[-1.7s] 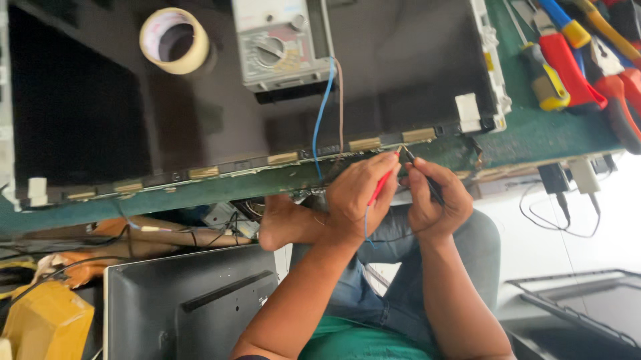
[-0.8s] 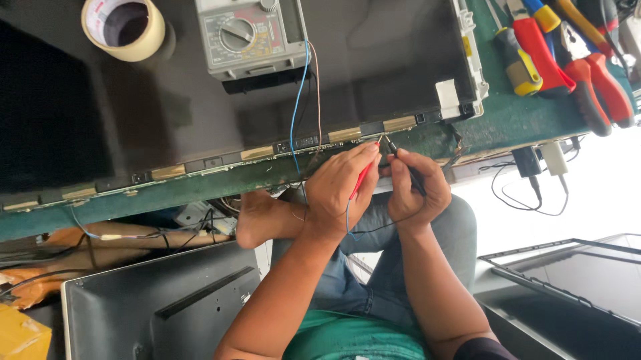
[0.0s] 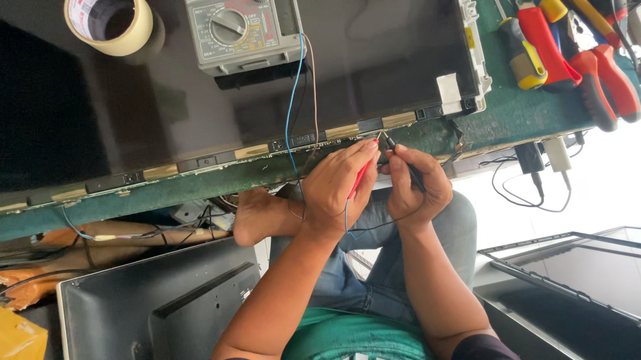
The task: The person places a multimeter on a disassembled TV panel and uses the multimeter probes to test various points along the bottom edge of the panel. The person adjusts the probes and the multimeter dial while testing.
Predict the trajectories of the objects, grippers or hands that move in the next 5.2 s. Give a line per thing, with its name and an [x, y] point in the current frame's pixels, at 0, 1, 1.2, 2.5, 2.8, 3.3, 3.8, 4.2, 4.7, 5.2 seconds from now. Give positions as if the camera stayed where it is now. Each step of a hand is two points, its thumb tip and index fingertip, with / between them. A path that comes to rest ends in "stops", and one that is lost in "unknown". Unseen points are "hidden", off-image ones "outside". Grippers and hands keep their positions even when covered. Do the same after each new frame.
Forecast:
black multimeter probe: [408, 167] [415, 167] [414, 170] [428, 170] [428, 169] [428, 169] [428, 164] [431, 164] [430, 165] [426, 167]
right hand: [393, 153]/[398, 148] [402, 153]/[406, 149] [400, 156]/[407, 152] [417, 152]/[419, 149] stops

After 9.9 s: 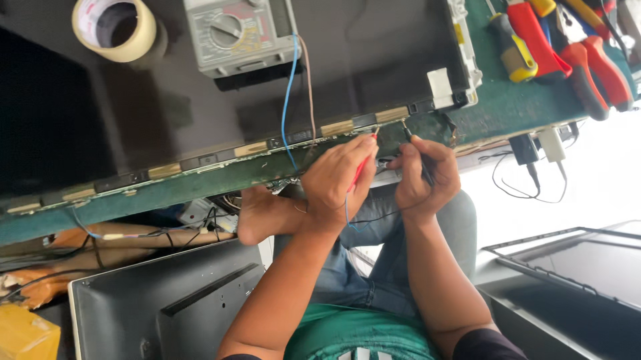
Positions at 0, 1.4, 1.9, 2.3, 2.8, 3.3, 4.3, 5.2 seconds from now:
red multimeter probe: [361, 168] [360, 169] [360, 168] [363, 168] [387, 163] stops
left hand: [374, 151]/[376, 144] [375, 150]/[375, 144] [375, 152]/[375, 144] [379, 150]/[379, 145] [403, 147]/[402, 141] [395, 144]/[395, 136] stops

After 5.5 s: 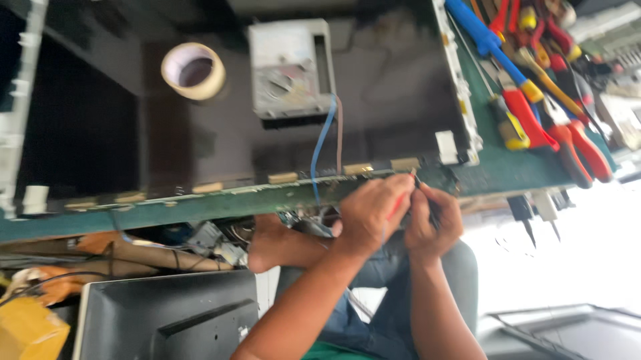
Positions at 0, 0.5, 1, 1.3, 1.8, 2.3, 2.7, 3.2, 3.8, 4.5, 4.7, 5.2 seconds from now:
red multimeter probe: [399, 202] [397, 201] [398, 202] [397, 203] [397, 202] [397, 201] [398, 203] [377, 209] [373, 204] stops
left hand: [410, 193]/[411, 184] [412, 188]/[412, 185] [410, 187]/[412, 183] [409, 188]/[410, 185] [410, 190]/[410, 183] [409, 190]/[410, 183] [410, 192]/[410, 186] [392, 193]/[392, 191] [387, 189]/[388, 186] stops

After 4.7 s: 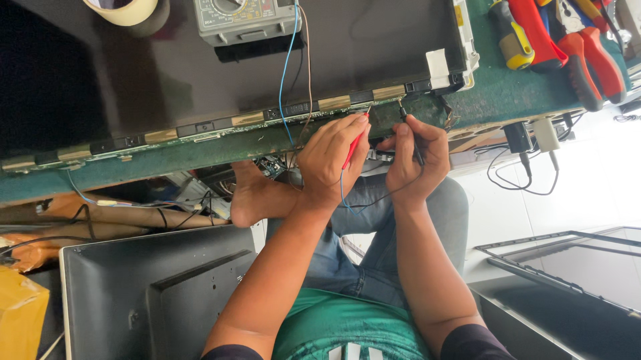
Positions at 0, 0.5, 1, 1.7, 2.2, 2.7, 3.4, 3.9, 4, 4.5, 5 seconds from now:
red multimeter probe: [354, 145] [355, 144] [353, 146] [352, 146] [354, 148] [354, 146] [355, 147] [354, 148] [352, 148] [322, 164] [326, 155]
left hand: [369, 125]/[370, 121] [370, 125]/[370, 120] [369, 127]/[369, 122] [368, 130]/[366, 124] [370, 128]/[371, 125] [370, 126]/[371, 124] [368, 127]/[370, 124] [366, 129]/[368, 125] [368, 131]/[368, 127] [337, 143]/[333, 141] [339, 134]/[338, 129]

